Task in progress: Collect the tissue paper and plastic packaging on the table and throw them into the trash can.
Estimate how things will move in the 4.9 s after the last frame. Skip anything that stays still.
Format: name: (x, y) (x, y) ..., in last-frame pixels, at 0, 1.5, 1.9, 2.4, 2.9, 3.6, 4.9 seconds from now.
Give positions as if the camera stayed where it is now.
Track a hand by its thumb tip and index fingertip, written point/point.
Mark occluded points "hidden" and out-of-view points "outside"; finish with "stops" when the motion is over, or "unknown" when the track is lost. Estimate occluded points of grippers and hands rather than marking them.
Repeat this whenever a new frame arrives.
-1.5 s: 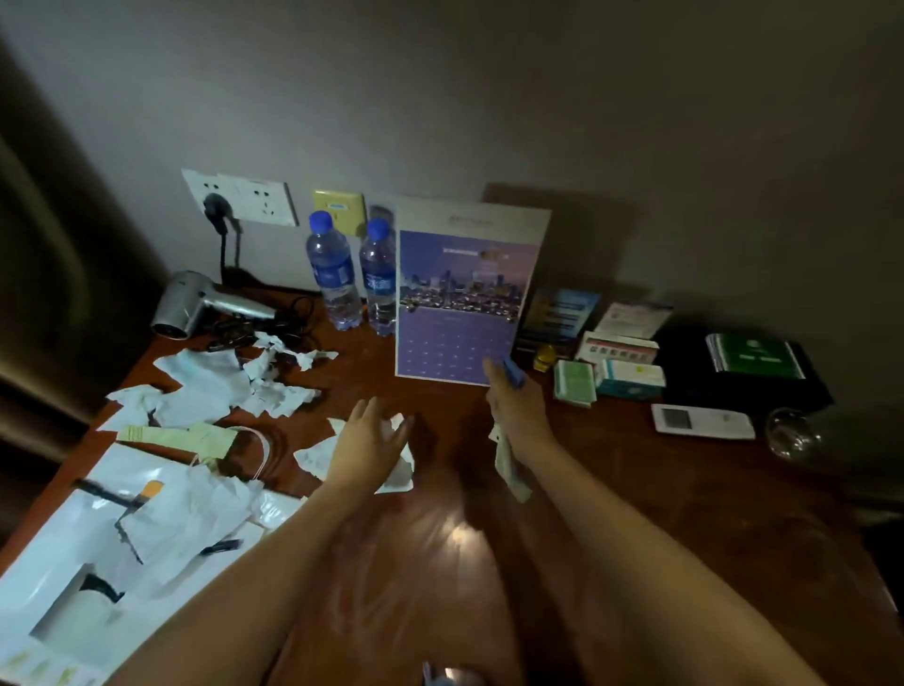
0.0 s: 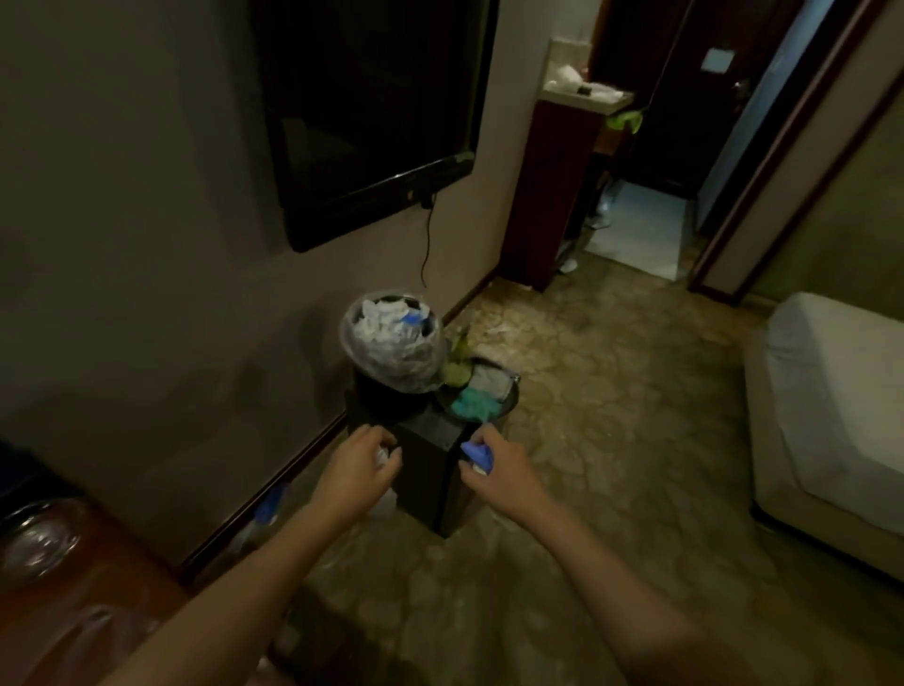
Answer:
blue plastic packaging with pale strip: (477, 455) (406, 299) (401, 330) (410, 321) (410, 321) (410, 321) hidden
small white tissue wad: (383, 455) (371, 328) (380, 340) (385, 326) (371, 328) (371, 328) hidden
left hand: (399, 445)/(399, 438) (383, 299)/(378, 302) (387, 313)/(383, 313) (391, 290)/(382, 294) (408, 287)/(394, 281) (277, 533)/(229, 532) unknown
right hand: (457, 460)/(470, 452) (397, 297)/(401, 292) (395, 331)/(401, 325) (405, 294)/(405, 295) (443, 270)/(438, 264) (317, 464)/(285, 445) unknown

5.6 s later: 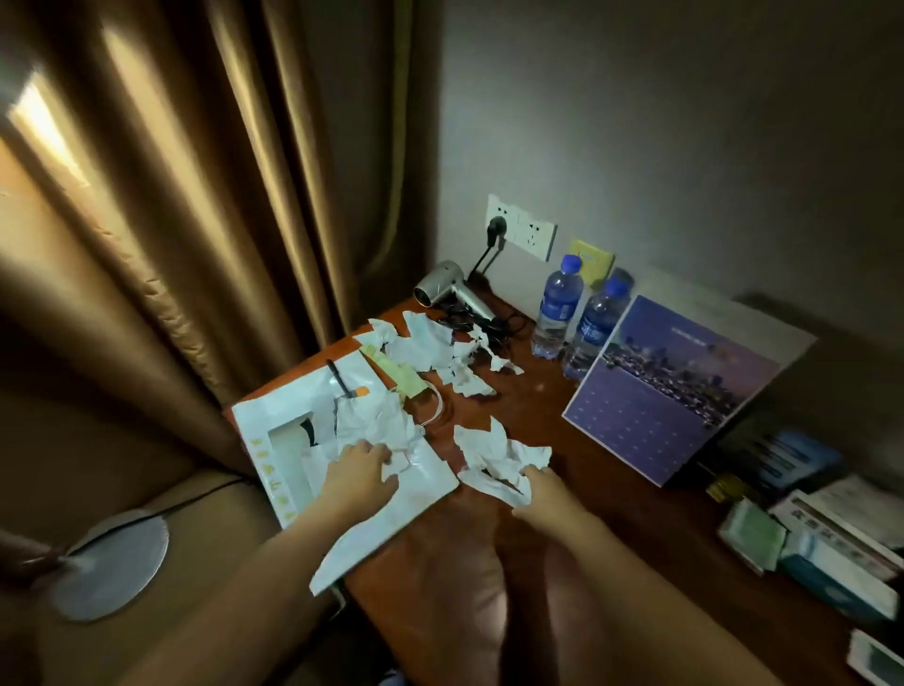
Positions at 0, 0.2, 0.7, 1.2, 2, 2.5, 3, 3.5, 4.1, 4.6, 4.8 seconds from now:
crumpled white tissue: (499, 460) (494, 456) (489, 451) (488, 453) (481, 448) (495, 435) (485, 403) (476, 436) (479, 447) (464, 432) (462, 436)
broad white tissue sheet: (370, 429) (375, 416) (376, 423) (384, 425) (397, 422) (398, 407) (407, 403) (404, 403) (340, 397) (335, 407) (334, 413)
left hand: (397, 469)/(388, 449) (388, 437)/(372, 407) (384, 433)/(375, 405) (368, 421)/(369, 422) (421, 419)/(406, 403) (419, 424)/(416, 416) (410, 397)/(406, 398) (412, 392)/(411, 386) (354, 394)/(339, 384) (331, 415)/(336, 411) (333, 413)/(329, 417)
right hand: (509, 505)/(517, 467) (493, 489)/(506, 438) (480, 470)/(485, 438) (477, 453)/(486, 435) (463, 416)/(485, 433) (495, 434)/(487, 402) (476, 379)/(486, 376) (436, 408)/(477, 380) (475, 411)/(481, 411) (451, 398)/(461, 407) (445, 407)/(460, 410)

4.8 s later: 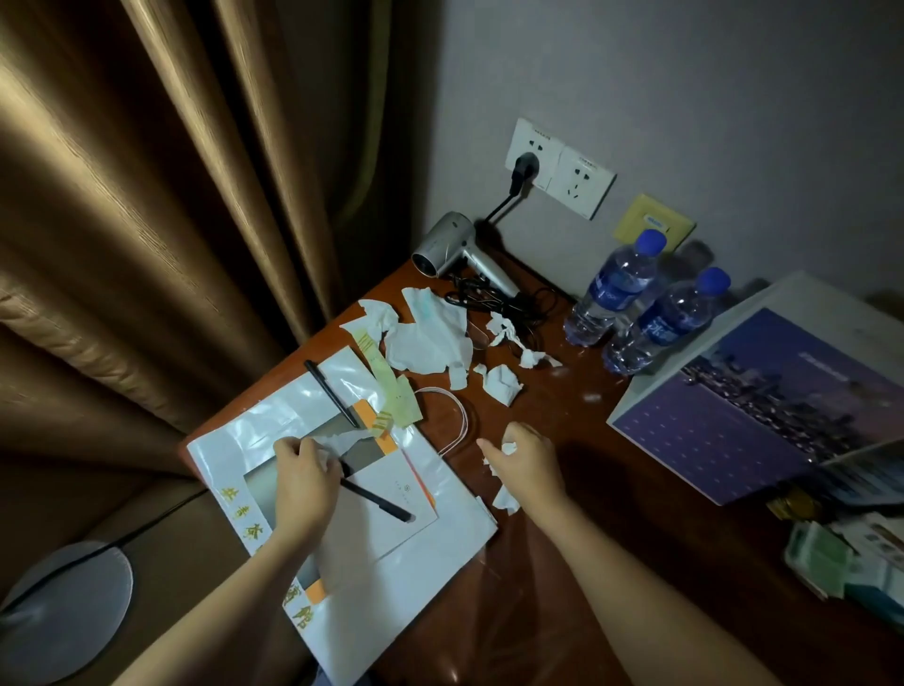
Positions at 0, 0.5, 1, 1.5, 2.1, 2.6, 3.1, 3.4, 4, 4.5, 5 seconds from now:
crumpled white tissue: (504, 475) (538, 519) outside hidden hidden hidden hidden outside outside hidden hidden
broad white tissue sheet: (332, 446) (386, 446) outside outside hidden hidden outside outside outside hidden hidden
left hand: (332, 450)/(326, 454) (400, 427)/(389, 454) outside outside unknown
right hand: (481, 439)/(507, 453) (504, 467)/(525, 477) outside unknown

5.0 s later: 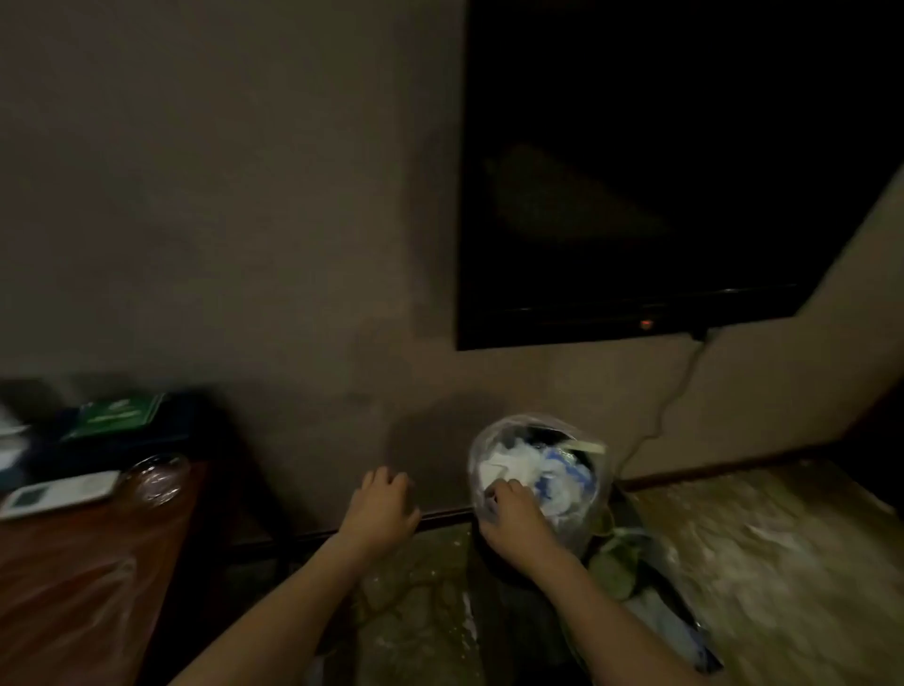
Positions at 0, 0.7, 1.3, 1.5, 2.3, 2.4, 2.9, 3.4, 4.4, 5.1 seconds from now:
left hand: (419, 498)/(411, 473) outside unknown
right hand: (478, 508)/(484, 487) outside outside outside outside outside outside outside outside outside

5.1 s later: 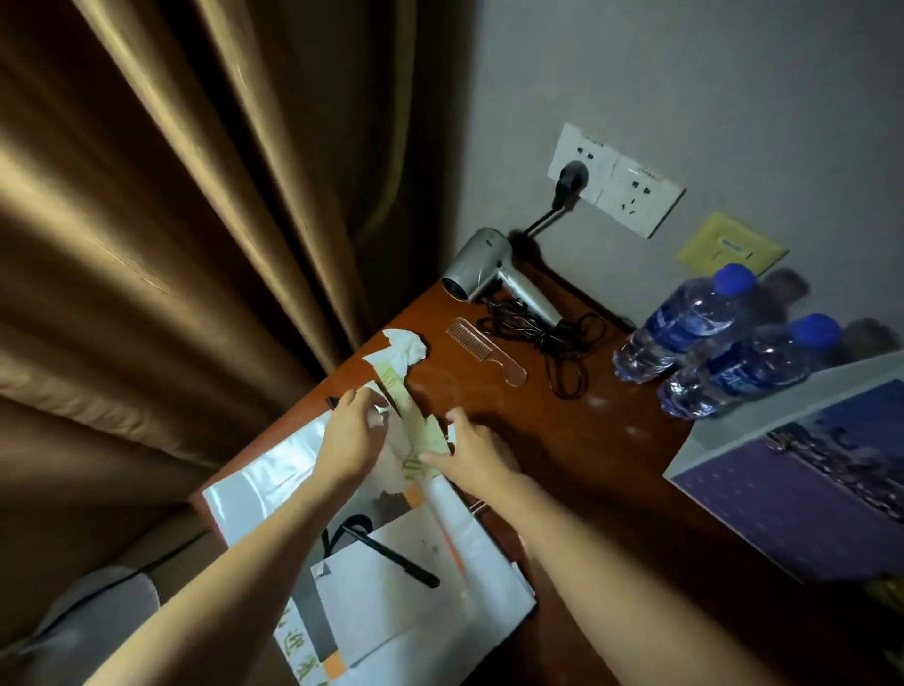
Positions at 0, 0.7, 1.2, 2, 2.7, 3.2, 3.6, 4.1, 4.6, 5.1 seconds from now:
large flat white tissue: (381, 431) (356, 367) (386, 422) (406, 436) (480, 532) outside hidden hidden hidden hidden
small crumpled white tissue: (400, 351) (400, 351) (406, 347) (416, 392) (500, 488) outside hidden hidden hidden hidden
long yellow-green wrapper: (418, 424) (430, 401) (461, 393) (506, 440) (584, 592) outside hidden hidden hidden hidden
left hand: (379, 410)/(383, 399) (361, 357)/(348, 324) (411, 379)/(407, 331) (414, 393)/(417, 383) (504, 492)/(511, 477) outside unknown
right hand: (422, 451)/(446, 417) (447, 436)/(443, 411) (477, 403)/(499, 423) (531, 438)/(521, 420) (583, 590)/(592, 577) outside unknown

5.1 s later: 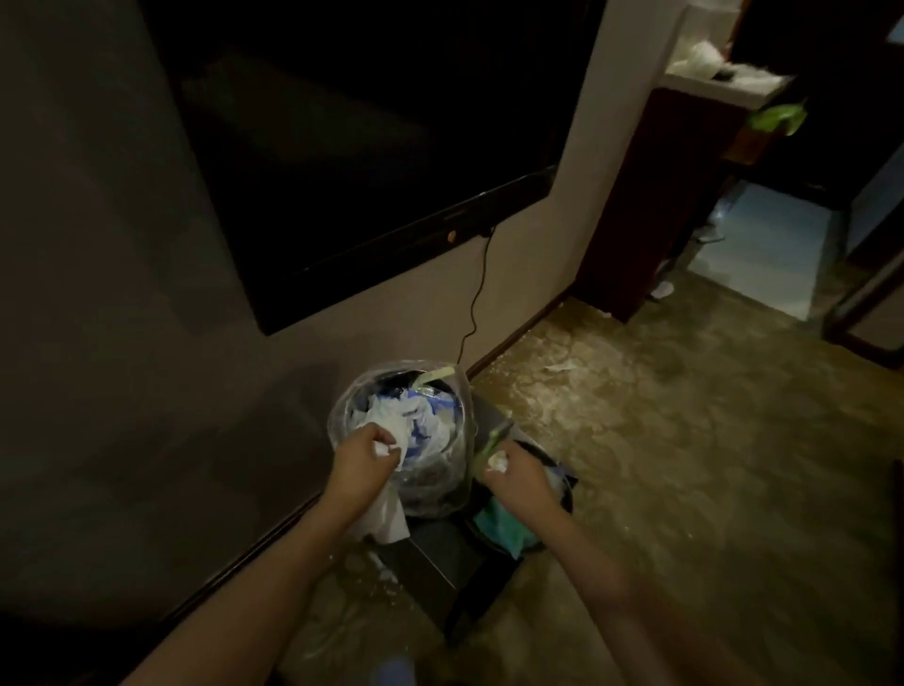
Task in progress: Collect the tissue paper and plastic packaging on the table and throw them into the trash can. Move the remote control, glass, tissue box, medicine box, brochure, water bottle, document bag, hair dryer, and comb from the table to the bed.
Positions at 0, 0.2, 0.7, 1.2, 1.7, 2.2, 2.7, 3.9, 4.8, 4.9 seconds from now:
large flat white tissue: (383, 509) (394, 482) (397, 444) (389, 474) (390, 437) (390, 437) (390, 437) hidden hidden hidden
small crumpled white tissue: (383, 448) (391, 430) (399, 411) hidden hidden hidden hidden hidden hidden hidden
long yellow-green wrapper: (497, 463) (472, 432) (427, 411) (413, 440) (426, 423) hidden hidden hidden hidden hidden
left hand: (394, 449)/(394, 441) (401, 430)/(399, 424) (403, 414)/(404, 410) (408, 427)/(395, 424) (397, 390)/(386, 386) (315, 486)/(301, 472) outside unknown
right hand: (478, 467)/(481, 460) (460, 434)/(464, 433) (424, 411)/(427, 406) (405, 446)/(415, 426) (421, 399)/(428, 392) (376, 445)/(369, 414) outside outside outside outside

